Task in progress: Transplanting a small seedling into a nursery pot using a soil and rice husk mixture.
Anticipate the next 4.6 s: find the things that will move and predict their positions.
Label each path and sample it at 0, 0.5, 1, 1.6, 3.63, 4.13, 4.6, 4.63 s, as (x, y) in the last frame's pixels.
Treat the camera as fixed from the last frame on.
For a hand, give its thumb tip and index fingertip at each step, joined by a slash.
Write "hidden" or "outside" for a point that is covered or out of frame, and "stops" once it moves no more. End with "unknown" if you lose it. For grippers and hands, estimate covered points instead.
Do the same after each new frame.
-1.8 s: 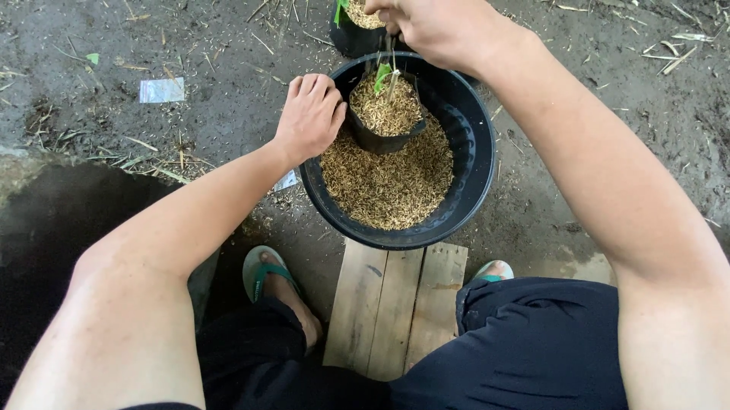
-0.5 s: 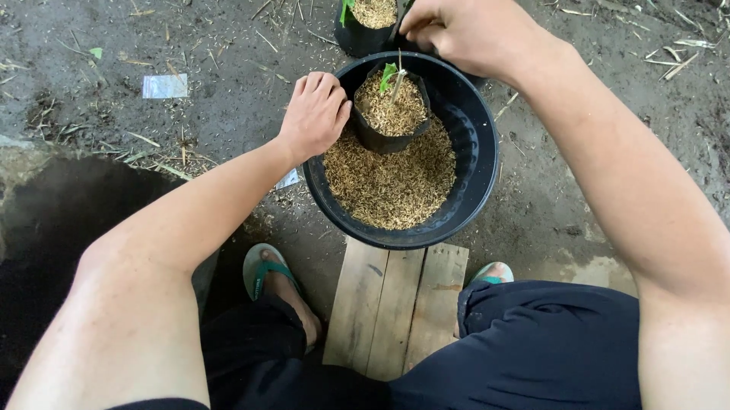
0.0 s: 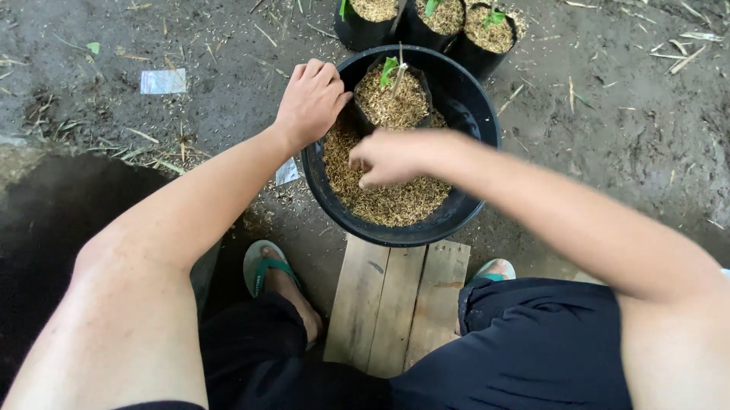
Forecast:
left hand: (351, 93)/(339, 91) (350, 90)/(338, 91) (349, 91)/(338, 91) (349, 91)/(339, 91) (356, 55)/(341, 57) (351, 51)/(336, 55) (369, 85)/(368, 50) (368, 92)/(368, 50)
right hand: (362, 183)/(349, 165) (359, 208)/(332, 184) (372, 190)/(354, 184) (394, 198)/(376, 195) unknown

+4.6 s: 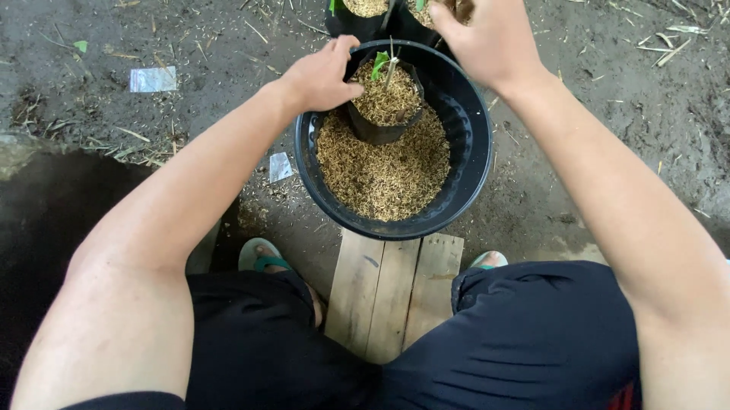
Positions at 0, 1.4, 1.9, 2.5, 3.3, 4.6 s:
left hand: (357, 88)/(356, 47) (356, 70)/(352, 80) (356, 59)/(346, 71) (357, 58)/(342, 71) (368, 90)/(350, 45) (352, 82)/(334, 91)
right hand: (432, 3)/(442, 10) (400, 82)/(418, 88) (390, 76)/(404, 80) (380, 63)/(405, 75) (390, 91)/(403, 82) (354, 87)/(412, 72)

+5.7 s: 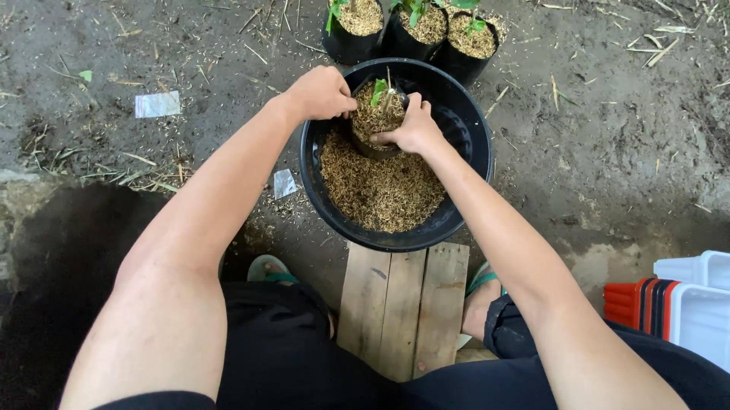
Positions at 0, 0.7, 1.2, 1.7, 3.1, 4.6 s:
left hand: (353, 104)/(346, 118) (352, 100)/(347, 115) (357, 88)/(339, 101) (369, 109)/(346, 79) (356, 93)/(344, 84) (382, 99)/(362, 88)
right hand: (369, 139)/(404, 105) (405, 116)/(411, 98) (373, 121)/(413, 91) (382, 122)/(408, 89) (369, 90)/(383, 83) (389, 106)/(415, 102)

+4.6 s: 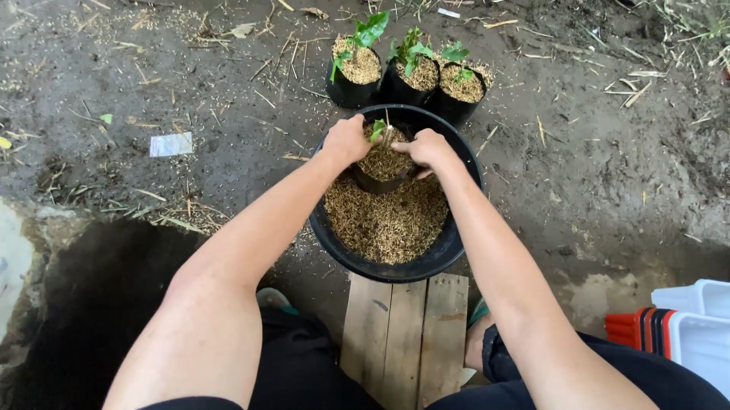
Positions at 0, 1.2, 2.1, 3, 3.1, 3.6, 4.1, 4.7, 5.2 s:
left hand: (383, 140)/(364, 130) (373, 161)/(359, 140) (365, 152)/(360, 132) (369, 133)/(360, 134) (359, 127)/(352, 128) (344, 127)/(354, 123) (345, 126)/(356, 119) (342, 130)/(350, 123) (343, 130)/(349, 123)
right hand: (389, 147)/(413, 143) (393, 169)/(417, 153) (386, 177)/(424, 143) (423, 154)/(428, 163) (428, 184)/(432, 188) (382, 208)/(400, 222) (369, 225)/(385, 208) (387, 225)/(383, 218) (382, 217)/(382, 214)

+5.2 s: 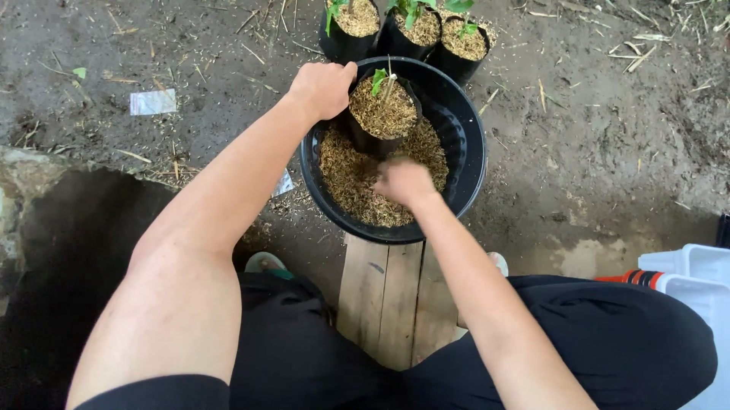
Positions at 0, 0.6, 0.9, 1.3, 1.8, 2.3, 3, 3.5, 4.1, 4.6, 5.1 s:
right hand: (379, 180)/(379, 177) (397, 192)/(394, 196) (408, 170)/(418, 153) (401, 198)/(384, 178) (417, 131)/(407, 128) (421, 78)/(404, 70) (422, 56)/(401, 53) (409, 50)/(396, 47) (437, 96)/(442, 99) (387, 223)/(368, 195) (390, 184)/(367, 179)

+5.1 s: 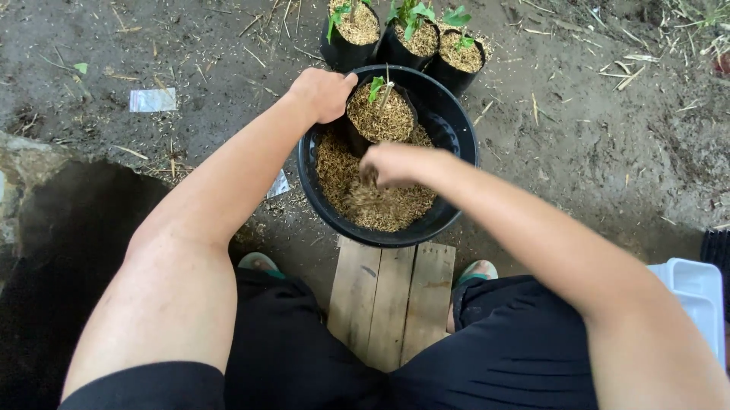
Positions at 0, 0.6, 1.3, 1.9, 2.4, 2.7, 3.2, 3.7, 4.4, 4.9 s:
left hand: (337, 92)/(352, 79) (336, 91)/(346, 83) (335, 89)/(349, 79) (336, 91)/(344, 84) (335, 89)/(348, 80) (336, 95)/(342, 93) stops
right hand: (383, 184)/(361, 179) (394, 79)/(374, 78) (398, 64)/(375, 60) (402, 75)/(386, 75) (410, 86)/(417, 95) (386, 212)/(373, 181) (383, 228)/(370, 213) (388, 162)/(371, 157) (388, 62)/(377, 59) (397, 44)/(371, 41)

